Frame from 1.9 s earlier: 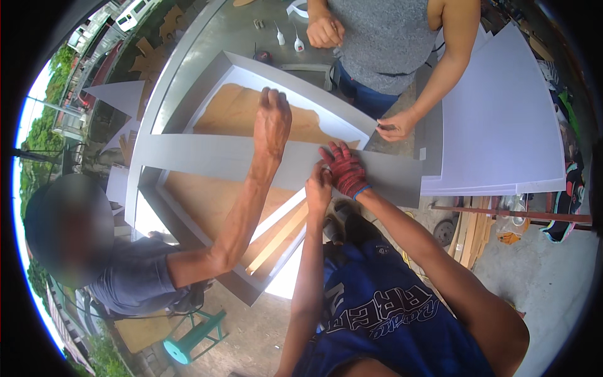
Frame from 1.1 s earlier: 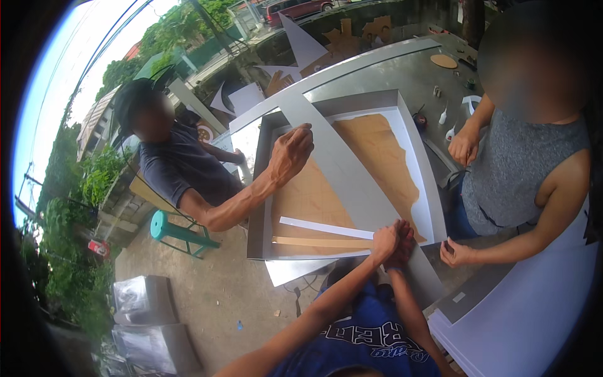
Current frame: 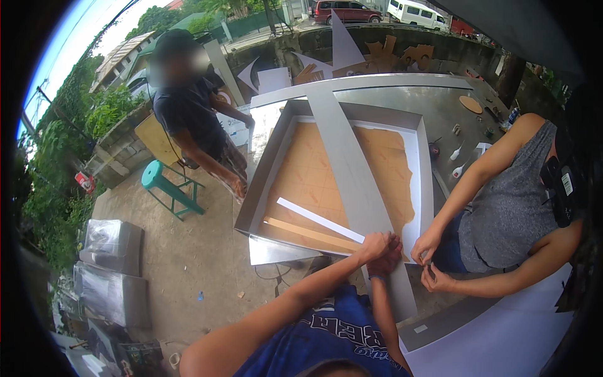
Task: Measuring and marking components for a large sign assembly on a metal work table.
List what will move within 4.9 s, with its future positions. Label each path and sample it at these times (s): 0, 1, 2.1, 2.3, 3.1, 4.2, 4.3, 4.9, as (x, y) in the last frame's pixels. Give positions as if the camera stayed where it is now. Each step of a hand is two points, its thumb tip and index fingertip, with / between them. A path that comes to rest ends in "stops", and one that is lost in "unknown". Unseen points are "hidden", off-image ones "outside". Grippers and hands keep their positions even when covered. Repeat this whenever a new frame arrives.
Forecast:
long narrow tan strip: (314, 235) (314, 238) (315, 242) (313, 239) (318, 243) (308, 245) (290, 246) (294, 245)
long narrow white strip: (320, 220) (322, 224) (319, 236) (317, 236) hidden hidden hidden hidden
left hand: (390, 240)/(388, 239) (339, 286)/(346, 281) (323, 252)/(331, 236) (325, 249)/(331, 236) (328, 251)/(331, 240) (323, 237)/(323, 234) (325, 237)/(324, 231) (326, 236)/(324, 228)

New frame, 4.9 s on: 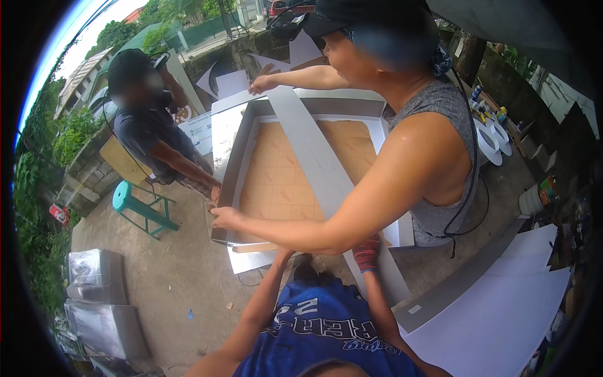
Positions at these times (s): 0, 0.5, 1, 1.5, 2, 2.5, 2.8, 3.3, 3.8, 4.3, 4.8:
long narrow tan strip: (273, 247) (287, 246) (287, 246) (286, 247) (289, 245) (298, 242) stops
left hand: (303, 233)/(300, 225) (304, 233)/(299, 224) (308, 234)/(303, 228) (304, 237)/(301, 234) (311, 234)/(302, 242) stops

